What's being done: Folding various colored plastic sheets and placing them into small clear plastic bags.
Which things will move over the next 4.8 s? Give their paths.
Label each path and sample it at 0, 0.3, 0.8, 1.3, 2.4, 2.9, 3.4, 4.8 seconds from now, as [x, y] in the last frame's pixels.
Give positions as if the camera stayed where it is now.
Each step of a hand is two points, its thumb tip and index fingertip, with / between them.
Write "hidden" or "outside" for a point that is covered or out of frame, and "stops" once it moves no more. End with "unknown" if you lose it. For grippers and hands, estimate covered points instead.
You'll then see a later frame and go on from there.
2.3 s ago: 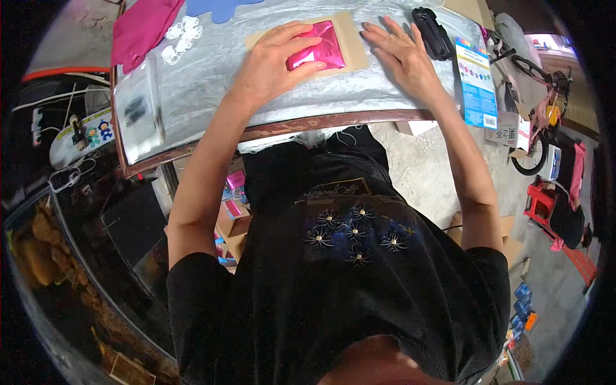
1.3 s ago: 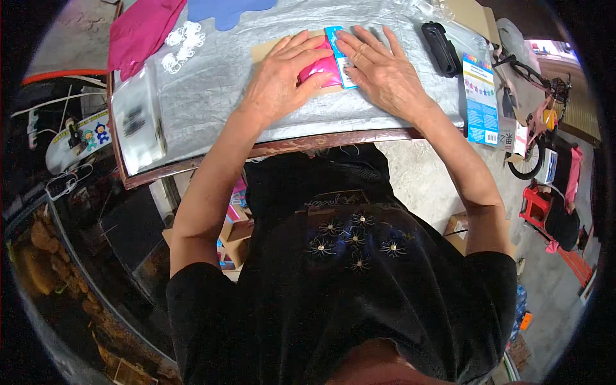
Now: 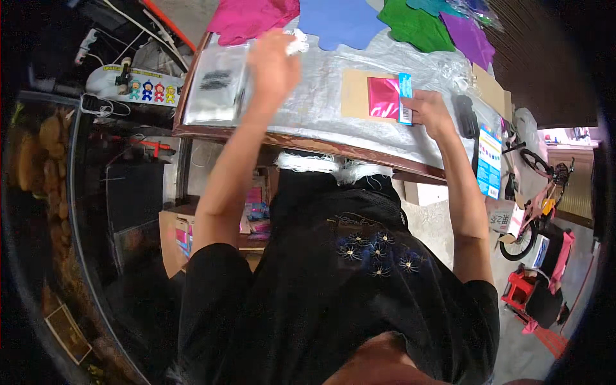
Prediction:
brown backing card with blue flap: [376, 95] [376, 97] [376, 98] [377, 107] [379, 114] [376, 113] [386, 104] [429, 130]
folded shiny pink plastic sheet: [384, 97] [384, 98] [385, 97] [393, 107] [388, 118] [389, 116] [402, 109] [441, 133]
small white ribbon bundle: hidden [273, 49] [363, 89] hidden hidden hidden hidden hidden
clear plastic bag: hidden hidden hidden hidden hidden hidden [225, 83] [342, 91]
left hand: [305, 62]/[302, 40] [266, 50]/[260, 42] [354, 88]/[354, 84] [371, 107]/[375, 84] [377, 120]/[370, 110] [375, 115]/[371, 109] [225, 95]/[221, 85] [362, 95]/[349, 88]
right hand: [402, 101]/[402, 104] [401, 100]/[398, 101] [403, 106]/[396, 100] [408, 115]/[399, 107] [409, 126]/[405, 115] [408, 128]/[404, 117] [419, 119]/[413, 110] [452, 145]/[448, 136]

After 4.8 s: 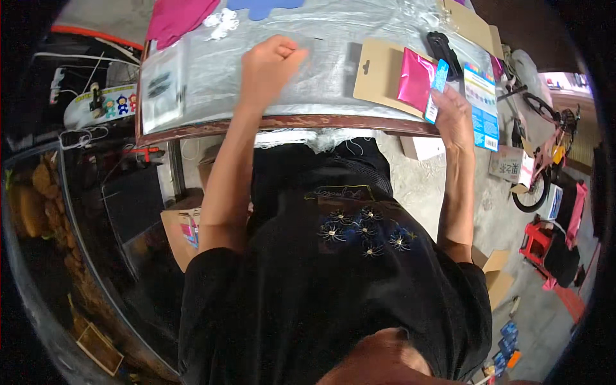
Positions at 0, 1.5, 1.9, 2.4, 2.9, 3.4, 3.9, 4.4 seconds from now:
brown backing card with blue flap: [399, 79] [364, 71] [360, 70] [358, 71] [351, 68] [332, 65] [310, 61] [300, 59]
folded shiny pink plastic sheet: [417, 80] [374, 65] [370, 66] [368, 67] [359, 67] [342, 66] [320, 62] [311, 58]
clear plastic bag: [287, 58] [282, 73] [281, 73] [283, 72] [287, 69] [282, 66] [279, 65] [274, 62]
left hand: [310, 55]/[295, 52] [319, 78]/[306, 68] [320, 80]/[304, 71] [313, 76]/[305, 75] [323, 73]/[311, 73] [314, 70]/[306, 73] [310, 69]/[302, 74] [311, 79]/[302, 73]
right hand: [432, 93]/[426, 82] [395, 65]/[394, 68] [392, 70]/[391, 70] [390, 69]/[388, 71] [377, 69]/[376, 67] [362, 67]/[361, 65] [338, 60]/[338, 59] [328, 55]/[330, 56]

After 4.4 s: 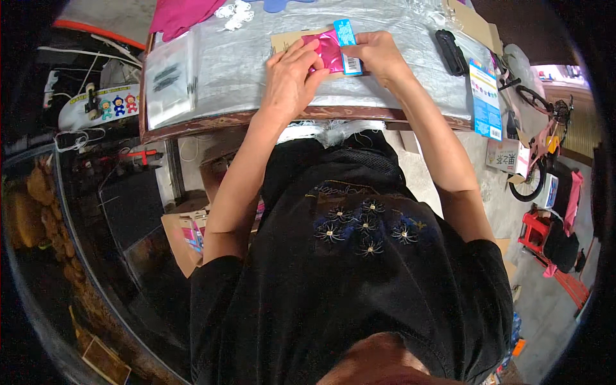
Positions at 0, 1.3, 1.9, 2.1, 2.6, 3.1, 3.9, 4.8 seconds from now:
brown backing card with blue flap: [314, 53] [328, 26] [324, 19] [319, 21] [313, 30] [320, 21] [322, 15] [361, 34]
folded shiny pink plastic sheet: [324, 52] [343, 34] [337, 28] [333, 32] [326, 39] [334, 31] [333, 22] [375, 40]
clear plastic bag: [290, 55] [312, 15] [320, 14] [316, 18] [313, 26] [319, 21] [322, 15] [359, 34]
left hand: [326, 72]/[317, 66] [308, 46]/[320, 33] [346, 59]/[340, 38] [340, 64]/[335, 45] [336, 69]/[332, 53] [344, 69]/[342, 52] [343, 61]/[351, 58] [289, 32]/[301, 42]
right hand: [341, 50]/[342, 51] [368, 48]/[363, 40] [379, 32]/[374, 22] [385, 30]/[376, 24] [378, 32]/[375, 33] [388, 31]/[387, 33] [372, 45]/[368, 44] [415, 55]/[411, 50]

